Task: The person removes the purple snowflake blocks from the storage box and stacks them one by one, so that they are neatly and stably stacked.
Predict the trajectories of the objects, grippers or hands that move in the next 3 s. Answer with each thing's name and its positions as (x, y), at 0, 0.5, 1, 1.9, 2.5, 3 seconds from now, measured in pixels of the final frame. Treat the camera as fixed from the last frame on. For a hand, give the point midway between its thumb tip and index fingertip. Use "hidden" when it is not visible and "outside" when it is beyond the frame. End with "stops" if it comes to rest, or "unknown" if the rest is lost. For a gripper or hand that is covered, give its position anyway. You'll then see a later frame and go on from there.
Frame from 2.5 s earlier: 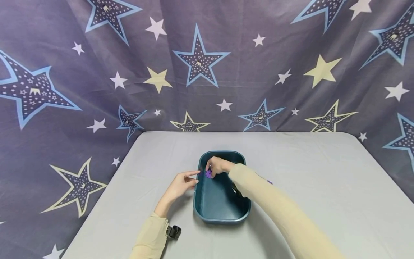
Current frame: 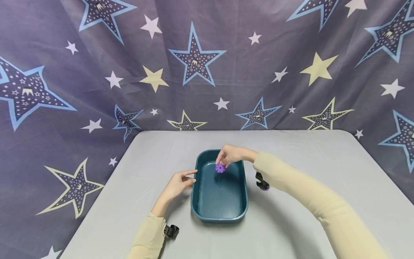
purple snowflake block: (220, 168) (226, 168) (236, 168) (259, 171) (264, 178) hidden
right hand: (216, 163) (223, 164) (233, 163) (257, 167) (262, 175) unknown

